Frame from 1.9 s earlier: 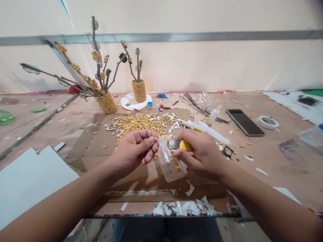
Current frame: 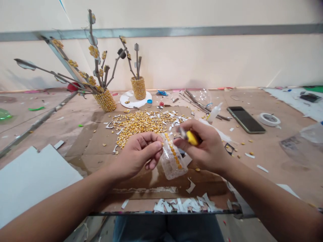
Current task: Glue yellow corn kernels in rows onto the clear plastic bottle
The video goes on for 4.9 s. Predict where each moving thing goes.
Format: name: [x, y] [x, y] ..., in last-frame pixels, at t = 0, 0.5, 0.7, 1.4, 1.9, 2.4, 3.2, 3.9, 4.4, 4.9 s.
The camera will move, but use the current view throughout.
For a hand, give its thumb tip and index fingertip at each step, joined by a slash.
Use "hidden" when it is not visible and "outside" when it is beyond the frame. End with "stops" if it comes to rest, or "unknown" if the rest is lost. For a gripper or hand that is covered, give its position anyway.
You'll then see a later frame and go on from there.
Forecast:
clear plastic bottle with a row of corn kernels: [172, 157] [172, 157] [172, 155] [171, 153] [171, 153] [167, 153] [160, 141] [160, 143] [159, 144] [161, 139]
yellow utility knife: [190, 136] [188, 151] [193, 148] [187, 156] [187, 156] [187, 152] [193, 144] [190, 149] [188, 153] [187, 139]
left hand: [168, 144]/[161, 150] [175, 149]/[167, 152] [167, 152]/[166, 136] [176, 181]/[168, 125] [174, 179]/[171, 125] [173, 177]/[166, 126] [170, 158]/[153, 116] [170, 160]/[152, 117] [169, 161]/[152, 115] [169, 160]/[155, 117]
right hand: [174, 139]/[178, 134] [178, 153]/[174, 153] [186, 158]/[194, 162] [189, 168]/[193, 167] [185, 171]/[187, 163] [181, 168]/[186, 160] [179, 150]/[185, 152] [181, 152]/[180, 155] [180, 155]/[177, 156] [175, 147]/[180, 151]

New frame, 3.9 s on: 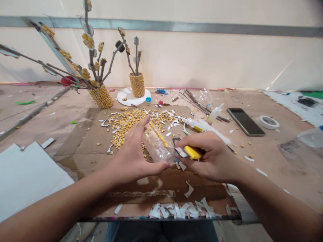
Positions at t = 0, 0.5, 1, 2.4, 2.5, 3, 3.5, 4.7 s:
clear plastic bottle with a row of corn kernels: [158, 145] [158, 146] [160, 141] [171, 158] [171, 158] [163, 158] [163, 156] [165, 155]
yellow utility knife: [190, 152] [188, 156] [188, 141] [187, 134] [190, 143] [186, 142] stops
white glue bottle with yellow label: [195, 126] [195, 126] [195, 126] [195, 126] [195, 125] [195, 122] [196, 108] [184, 133]
left hand: [168, 164]/[151, 116] [168, 165]/[150, 114] [167, 163]/[154, 117] [166, 191]/[163, 129] [166, 191]/[163, 129] [161, 189]/[159, 128] [160, 187]/[156, 126] [161, 183]/[157, 125]
right hand: [181, 156]/[179, 159] [180, 159]/[177, 160] [174, 150]/[180, 154] [182, 137]/[187, 136] [182, 129]/[190, 131] [192, 125]/[194, 123] [195, 112]/[196, 117] [178, 137]/[180, 137]

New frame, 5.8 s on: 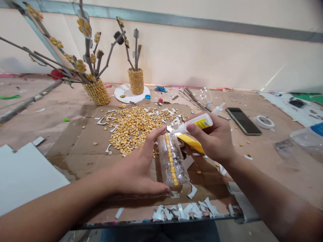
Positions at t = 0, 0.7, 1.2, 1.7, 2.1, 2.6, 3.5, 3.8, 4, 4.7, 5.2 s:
clear plastic bottle with a row of corn kernels: [173, 160] [175, 163] [175, 164] [176, 164] [178, 166] stops
white glue bottle with yellow label: [196, 124] [198, 127] [200, 126] [200, 127] [202, 127] [204, 127] [203, 127] [202, 126] [201, 127] stops
left hand: [170, 194]/[167, 127] [171, 200]/[168, 129] [171, 200]/[169, 129] [170, 201]/[168, 130] [173, 204]/[171, 131] [172, 206]/[171, 133] [172, 206]/[172, 132] [172, 204]/[171, 134] stops
right hand: [185, 124]/[189, 127] [184, 127]/[195, 136] [187, 124]/[196, 134] [184, 125]/[199, 136] [186, 124]/[200, 136] [189, 122]/[205, 139] [185, 124]/[202, 138] [187, 122]/[203, 137] [187, 124]/[199, 138] [183, 128]/[192, 136] [183, 129]/[198, 138]

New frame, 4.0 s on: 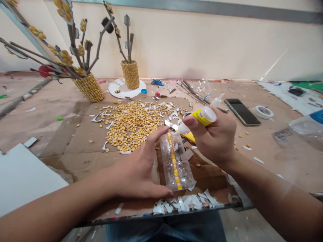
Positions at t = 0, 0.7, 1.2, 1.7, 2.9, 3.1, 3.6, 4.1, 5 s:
white glue bottle with yellow label: [199, 119] [197, 120] [198, 121] [201, 126] [205, 127] [203, 124] [198, 126] [197, 127] [197, 133]
left hand: [171, 200]/[167, 127] [171, 200]/[167, 126] [171, 198]/[167, 126] [170, 198]/[165, 127] [172, 199]/[169, 127] [172, 197]/[166, 126] [172, 195]/[166, 124] stops
right hand: [184, 116]/[197, 130] [179, 121]/[189, 129] [179, 121]/[196, 131] [179, 131]/[197, 134] [187, 123]/[193, 126] [186, 124]/[191, 127] [180, 131]/[190, 134] [179, 132]/[190, 137] [175, 140]/[187, 138]

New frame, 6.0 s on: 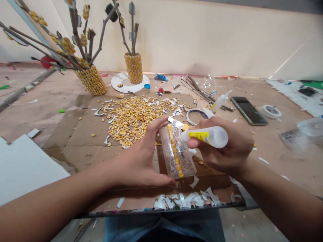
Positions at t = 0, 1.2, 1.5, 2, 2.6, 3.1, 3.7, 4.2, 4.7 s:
clear plastic bottle with a row of corn kernels: [178, 151] [176, 150] [177, 149] [176, 147] [175, 145] [174, 147] [173, 149] [169, 149] [136, 152]
white glue bottle with yellow label: [205, 136] [217, 126] [214, 133] [214, 136] [220, 124] [202, 113] [202, 115] [202, 115] [198, 117]
left hand: [176, 190]/[171, 117] [174, 187]/[170, 116] [172, 188]/[169, 115] [175, 185]/[168, 112] [173, 178]/[164, 111] [172, 180]/[165, 114] [168, 187]/[166, 115] [166, 183]/[165, 113] [141, 125]/[148, 112]
right hand: [179, 141]/[196, 143] [208, 132]/[201, 129] [199, 134]/[197, 135] [207, 144]/[200, 134] [218, 118]/[208, 126] [198, 116]/[197, 111] [197, 119]/[197, 113] [198, 120]/[196, 113] [200, 115]/[197, 115]

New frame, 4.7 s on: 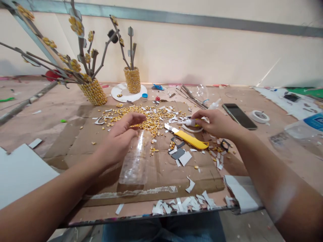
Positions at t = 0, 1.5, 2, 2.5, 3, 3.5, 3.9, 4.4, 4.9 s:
clear plastic bottle with a row of corn kernels: [135, 159] [146, 156] [154, 160] [161, 161] [169, 188] [170, 187] stops
left hand: [140, 133]/[146, 120] [150, 129]/[152, 124] [135, 136]/[154, 121] [142, 150]/[155, 121] [160, 161]/[160, 158] stops
right hand: [195, 121]/[192, 122] [160, 178]/[152, 137] [168, 187]/[158, 146] [170, 192]/[161, 150] [190, 209]/[160, 155] [191, 212]/[158, 156] [185, 197]/[165, 160] [180, 197]/[165, 163] [174, 200]/[168, 162]

